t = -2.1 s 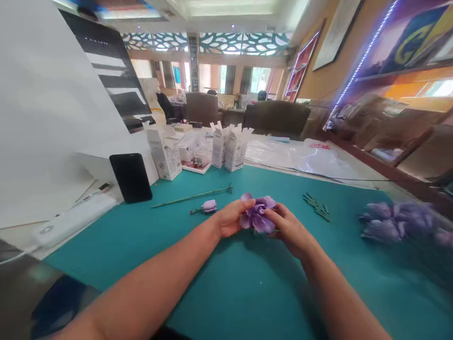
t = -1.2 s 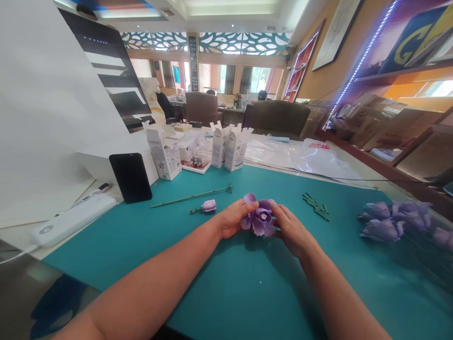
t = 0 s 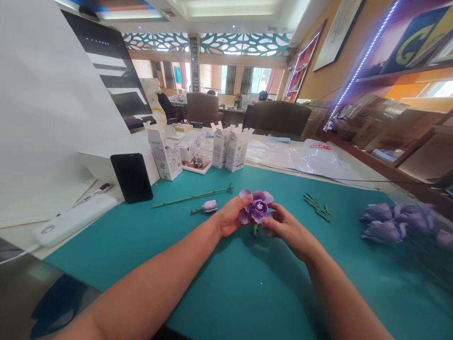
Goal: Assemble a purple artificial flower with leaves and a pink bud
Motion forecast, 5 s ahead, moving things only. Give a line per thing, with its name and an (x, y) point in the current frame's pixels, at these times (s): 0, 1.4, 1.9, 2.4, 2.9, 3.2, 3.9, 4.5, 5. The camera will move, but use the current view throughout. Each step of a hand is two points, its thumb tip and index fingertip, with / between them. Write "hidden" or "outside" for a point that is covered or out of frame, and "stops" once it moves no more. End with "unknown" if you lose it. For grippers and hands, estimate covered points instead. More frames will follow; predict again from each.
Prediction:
purple flower head: (256, 207) (260, 213) (259, 213) (259, 213) (260, 212) (262, 210) (271, 207) (260, 214) (261, 214)
left hand: (255, 194)/(260, 200) (259, 201)/(262, 206) (259, 200)/(260, 204) (261, 203)/(260, 202) (265, 206)/(262, 201) (253, 194)/(259, 201) (260, 209)/(254, 221) (253, 200)/(253, 206) (253, 200)/(254, 203)
right hand: (260, 217)/(260, 206) (272, 205)/(273, 208) (269, 205)/(267, 207) (260, 210)/(258, 205) (260, 209)/(259, 204) (263, 207)/(262, 202) (271, 203)/(268, 197) (261, 212)/(257, 205) (262, 211)/(258, 205)

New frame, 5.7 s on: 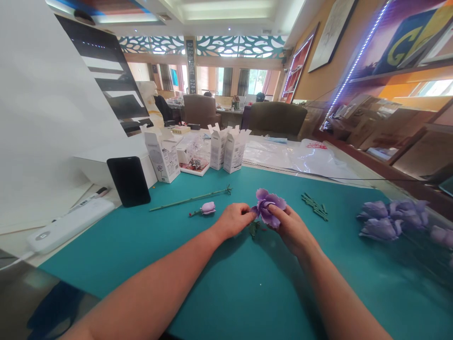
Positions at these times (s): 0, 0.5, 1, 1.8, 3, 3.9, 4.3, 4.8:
purple flower head: (270, 208) (272, 205) (273, 204) (283, 198) (306, 217) (303, 218) stops
long green stem: (191, 199) (191, 199) (191, 199) (199, 192) (209, 207) stops
left hand: (256, 212)/(252, 223) (243, 196)/(244, 202) (225, 184)/(226, 183) (234, 182)/(235, 184) (261, 212)/(260, 214) stops
right hand: (268, 204)/(264, 198) (274, 202)/(269, 198) (277, 200)/(271, 197) (293, 196)/(281, 197) (322, 213)/(287, 199) (317, 214)/(286, 199) (318, 216)/(285, 195) (315, 215)/(281, 190)

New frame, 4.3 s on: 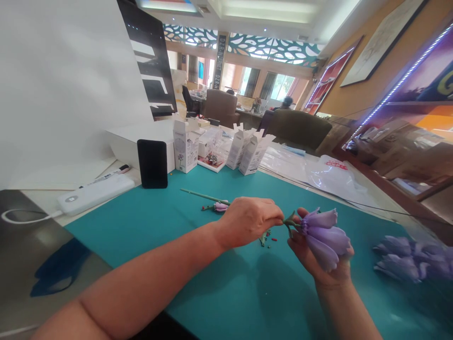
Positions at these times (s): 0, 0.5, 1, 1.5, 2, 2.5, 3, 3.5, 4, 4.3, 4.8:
purple flower head: (325, 237) (324, 237) (319, 226) (334, 163) (314, 149) (310, 140) (301, 134) (315, 147) (317, 149) (317, 149) (324, 165)
long green stem: (238, 206) (239, 207) (239, 215) (265, 225) (275, 230) (267, 220) (253, 192) (259, 195) (263, 197) (263, 197) (267, 203)
small green leaf: (262, 228) (262, 228) (262, 228) (262, 228) (262, 228) (262, 228) (262, 228) (263, 229) (264, 229) (264, 230) (286, 217)
left hand: (282, 222)/(280, 226) (282, 222)/(281, 227) (281, 220)/(281, 226) (291, 194)/(302, 196) (287, 186)/(295, 187) (280, 204)/(280, 207) (259, 190)/(263, 189) (263, 196)/(268, 197) (267, 198)/(271, 197) (266, 199)/(271, 196) (269, 204)/(272, 202)
right hand: (344, 239)/(306, 209) (343, 237)/(303, 203) (357, 237)/(302, 205) (276, 226)/(262, 222) (261, 232)/(256, 242) (277, 223)/(267, 230) (268, 231)/(261, 226) (267, 239)/(259, 232) (268, 242)/(261, 239) (270, 236)/(269, 238) (288, 222)/(286, 222)

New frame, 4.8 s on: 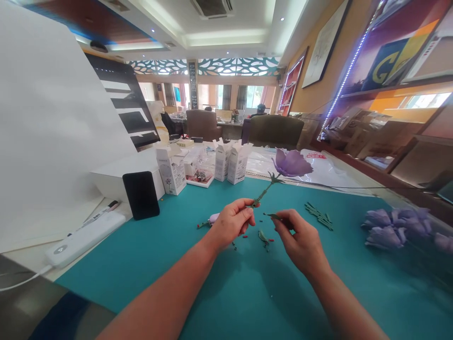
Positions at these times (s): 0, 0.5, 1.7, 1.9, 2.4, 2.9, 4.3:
purple flower head: (291, 164) (300, 171) (314, 175) (315, 175) (300, 164) (288, 149) (294, 150)
long green stem: (250, 209) (255, 214) (259, 219) (259, 219) (255, 211) (248, 204) (248, 204)
small green leaf: (273, 216) (277, 214) (283, 218) (283, 218) (277, 209) (265, 195) (258, 188)
small green leaf: (263, 237) (263, 237) (263, 237) (263, 237) (263, 237) hidden (267, 224)
left hand: (254, 209)/(259, 206) (259, 212)/(266, 209) (267, 217)/(274, 214) (268, 218)/(274, 215) (261, 209)/(268, 212) (250, 202)/(259, 202) (253, 204)/(257, 204)
right hand: (276, 221)/(274, 222) (281, 219)/(276, 218) (288, 220)/(282, 219) (288, 220)/(282, 219) (276, 220)/(275, 218) (262, 236)/(261, 235) (267, 231)/(268, 233)

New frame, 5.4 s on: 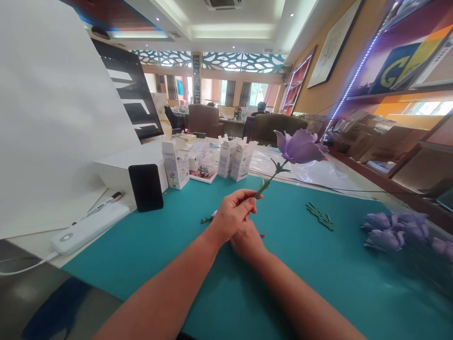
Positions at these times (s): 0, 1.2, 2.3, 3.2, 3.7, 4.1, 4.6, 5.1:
purple flower head: (300, 147) (297, 153) (318, 179) (320, 180) (318, 177) (266, 135) (227, 117) (228, 112)
long green stem: (251, 200) (251, 199) (249, 210) (249, 212) (248, 212) (235, 194) (210, 192) (211, 186)
small green leaf: (265, 184) (259, 184) (264, 191) (264, 192) (263, 191) (243, 177) (215, 161) (215, 160)
small green leaf: hidden (271, 210) (274, 209) (275, 209) (274, 207) (244, 179) (213, 163) (209, 163)
left hand: (257, 199)/(261, 198) (257, 198)/(258, 198) (261, 207)/(262, 210) (265, 210)/(263, 211) (264, 207)/(262, 211) (242, 185)/(247, 192) (217, 170)/(225, 176) (215, 170)/(224, 177)
right hand: (230, 227)/(223, 220) (264, 211)/(263, 215) (277, 214)/(273, 212) (275, 215)/(271, 212) (277, 213)/(273, 207) (269, 213)/(261, 214) (228, 228)/(219, 224) (216, 228)/(216, 230)

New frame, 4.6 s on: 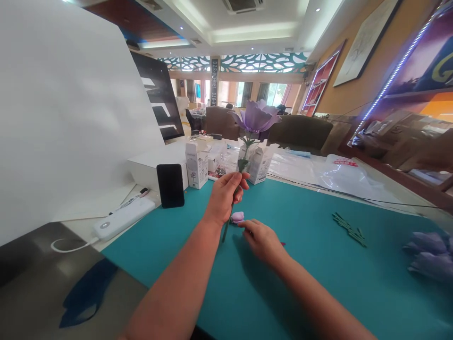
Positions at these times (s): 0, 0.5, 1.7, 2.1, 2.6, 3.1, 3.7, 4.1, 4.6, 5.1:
purple flower head: (256, 118) (258, 114) (270, 129) (292, 143) (308, 139) (293, 128) (295, 127) (298, 129) (300, 135) (287, 128)
long green stem: (234, 194) (236, 187) (247, 200) (264, 212) (269, 208) (263, 199) stops
pink flower bud: (237, 217) (240, 217) (302, 197) (320, 202) (327, 195) (317, 179) (317, 180) (318, 177) (317, 179) (311, 177)
small green leaf: (241, 162) (241, 162) (252, 170) (270, 181) (275, 185) (267, 179) (266, 181) (267, 185) (263, 187) (258, 181)
small green leaf: (243, 165) (244, 165) (257, 173) (276, 185) (285, 185) (277, 175) (279, 177) (281, 178) (281, 182) (278, 179)
left hand: (242, 172)/(248, 178) (241, 172)/(249, 179) (255, 181)/(261, 187) (275, 195)/(278, 198) (279, 195)/(279, 199) (269, 189)/(266, 194) (269, 190)/(263, 197) (271, 192)/(266, 201) (271, 200)/(265, 205) (271, 195)/(264, 202)
right hand: (247, 231)/(238, 226) (235, 229)/(234, 231) (293, 211)/(293, 208) (301, 214)/(300, 212) (300, 207)/(295, 209) (285, 189)/(284, 195) (282, 191)/(282, 199) (284, 192)/(284, 204) (280, 193)/(280, 201) (274, 197)/(268, 193)

